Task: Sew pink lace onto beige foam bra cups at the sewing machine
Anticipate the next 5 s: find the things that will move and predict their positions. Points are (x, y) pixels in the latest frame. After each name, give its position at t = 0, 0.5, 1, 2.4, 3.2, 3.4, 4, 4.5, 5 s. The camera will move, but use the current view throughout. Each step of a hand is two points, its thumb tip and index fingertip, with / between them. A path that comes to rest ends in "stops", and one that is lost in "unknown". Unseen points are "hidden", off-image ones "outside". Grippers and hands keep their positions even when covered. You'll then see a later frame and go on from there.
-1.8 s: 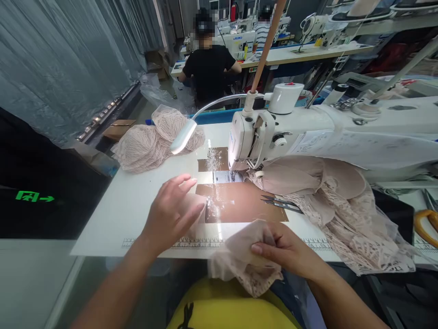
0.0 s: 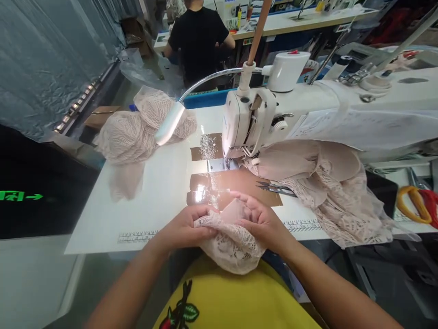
pink lace bra cup with foam pad: (230, 239) (231, 234) (227, 229) (224, 212) (213, 235) (214, 235) (217, 237) (226, 236) (189, 165)
left hand: (219, 229)/(223, 219) (224, 264)/(238, 265) (215, 230)/(210, 244) (211, 250)/(203, 258) (212, 234)/(212, 220) (214, 227)/(212, 220) (217, 220)/(211, 225) (227, 216)/(223, 220) (203, 167)/(200, 176)
right hand: (234, 221)/(227, 196) (237, 208)/(228, 187) (238, 217)/(227, 221) (246, 193)/(247, 198) (217, 216)/(224, 224) (217, 215)/(224, 224) (218, 216)/(221, 221) (226, 207)/(233, 216) (262, 181)/(258, 184)

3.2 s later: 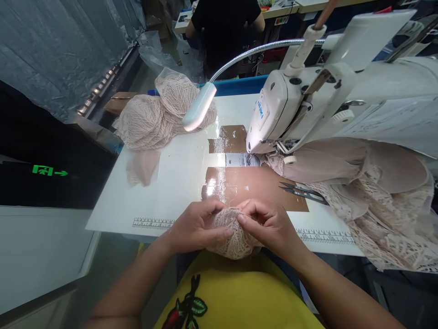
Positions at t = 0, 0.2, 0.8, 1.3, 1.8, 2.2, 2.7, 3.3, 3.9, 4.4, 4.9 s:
pink lace bra cup with foam pad: (231, 234) (231, 234) (235, 237) (245, 237) (209, 156) (226, 168) (229, 167) (226, 160) (224, 157) (199, 170) (199, 170)
pink lace bra cup with foam pad: (143, 166) (143, 166) (143, 166) (143, 166) (143, 166) (143, 166) (143, 166) (143, 166) (143, 166) (143, 170) (163, 201)
left hand: (232, 234)/(230, 218) (234, 226)/(231, 218) (238, 219)/(230, 224) (250, 217)/(243, 220) (224, 160)/(220, 170) (257, 193)/(248, 196) (246, 176)/(250, 174) (242, 168)/(249, 164) (236, 165)/(242, 156) (161, 184)/(159, 164) (129, 192)/(133, 209)
right hand: (238, 216)/(245, 225) (238, 214)/(244, 224) (239, 215)/(241, 221) (250, 207)/(255, 217) (293, 182)/(285, 185) (262, 184)/(253, 185) (263, 177)/(250, 172) (265, 177)/(249, 169) (262, 175)/(248, 168) (259, 177)/(247, 171) (228, 228)/(215, 211)

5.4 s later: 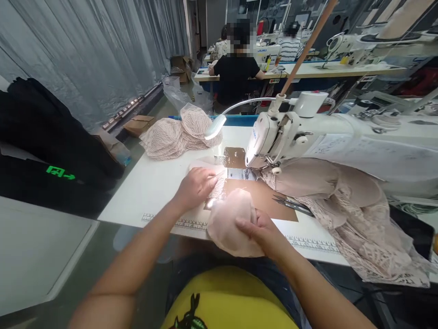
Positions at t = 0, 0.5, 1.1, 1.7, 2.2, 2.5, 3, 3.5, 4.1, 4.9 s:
pink lace bra cup with foam pad: (209, 181) (161, 178) (162, 182) stops
pink lace bra cup with foam pad: (234, 223) (233, 227) (231, 232) (249, 233) (247, 230) (238, 223) (248, 218) (234, 231) (238, 227) (246, 221)
left hand: (213, 182)/(214, 183) (197, 209)/(196, 181) (217, 237)/(241, 220) (221, 233)/(226, 224) (235, 233)/(235, 213) (229, 231)/(230, 213) (236, 250)/(237, 247) (237, 226)/(234, 221) (239, 209)/(235, 213) (242, 196)/(238, 204)

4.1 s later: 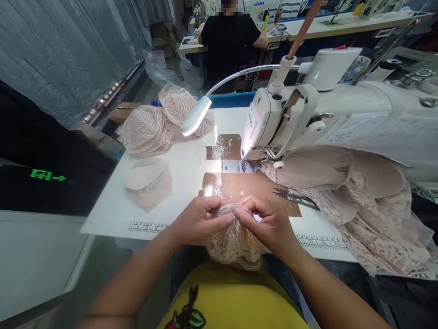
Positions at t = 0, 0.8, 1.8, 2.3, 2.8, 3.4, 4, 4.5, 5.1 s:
pink lace bra cup with foam pad: (233, 239) (242, 233) (219, 175) (223, 169) (223, 167) (219, 169) (230, 195) (229, 196) (231, 202)
left hand: (233, 219)/(229, 220) (237, 202)/(232, 210) (252, 193)/(244, 203) (242, 176)/(247, 177) (242, 170)/(244, 171) (223, 180)/(233, 182) (241, 201)/(237, 175) (237, 192)/(235, 166) (241, 185)/(245, 174)
right hand: (238, 210)/(247, 221) (247, 200)/(246, 205) (255, 190)/(246, 191) (261, 183)/(242, 175) (259, 182)/(243, 174) (260, 182)/(244, 176) (255, 185)/(244, 184) (255, 181)/(250, 188) (255, 184)/(250, 185)

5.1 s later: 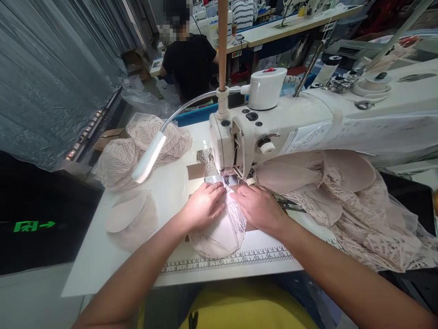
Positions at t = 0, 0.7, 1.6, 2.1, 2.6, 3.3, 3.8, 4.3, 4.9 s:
pink lace bra cup with foam pad: (219, 224) (213, 216) (205, 210) (204, 208) (206, 210) (207, 209) (200, 189) (198, 184) (198, 182)
left hand: (225, 204)/(227, 190) (215, 201)/(227, 188) (221, 211)/(224, 212) (227, 217)/(233, 213) (224, 212)/(230, 204) (214, 207)/(227, 193) (214, 191)/(224, 180) (216, 195)/(227, 187) (214, 189)/(224, 180)
right hand: (239, 199)/(235, 200) (241, 200)/(233, 202) (246, 222)/(235, 219) (248, 222)/(236, 220) (251, 216)/(237, 212) (249, 214)/(239, 213) (242, 199)/(234, 199) (240, 195)/(228, 189) (238, 192)/(228, 189)

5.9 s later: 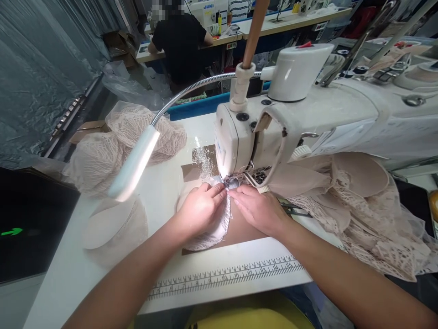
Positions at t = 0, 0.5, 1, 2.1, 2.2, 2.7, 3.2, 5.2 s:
left hand: (224, 202)/(228, 192) (221, 199)/(223, 190) (214, 201)/(213, 202) (204, 203)/(206, 197) (209, 208)/(210, 200) (203, 206)/(205, 195) (201, 207)/(202, 193) (222, 214)/(221, 213)
right hand: (240, 197)/(229, 195) (238, 206)/(230, 204) (242, 214)/(240, 222) (239, 230)/(224, 226) (243, 223)/(231, 223) (248, 216)/(236, 222) (246, 214)/(233, 219) (240, 222)/(228, 220)

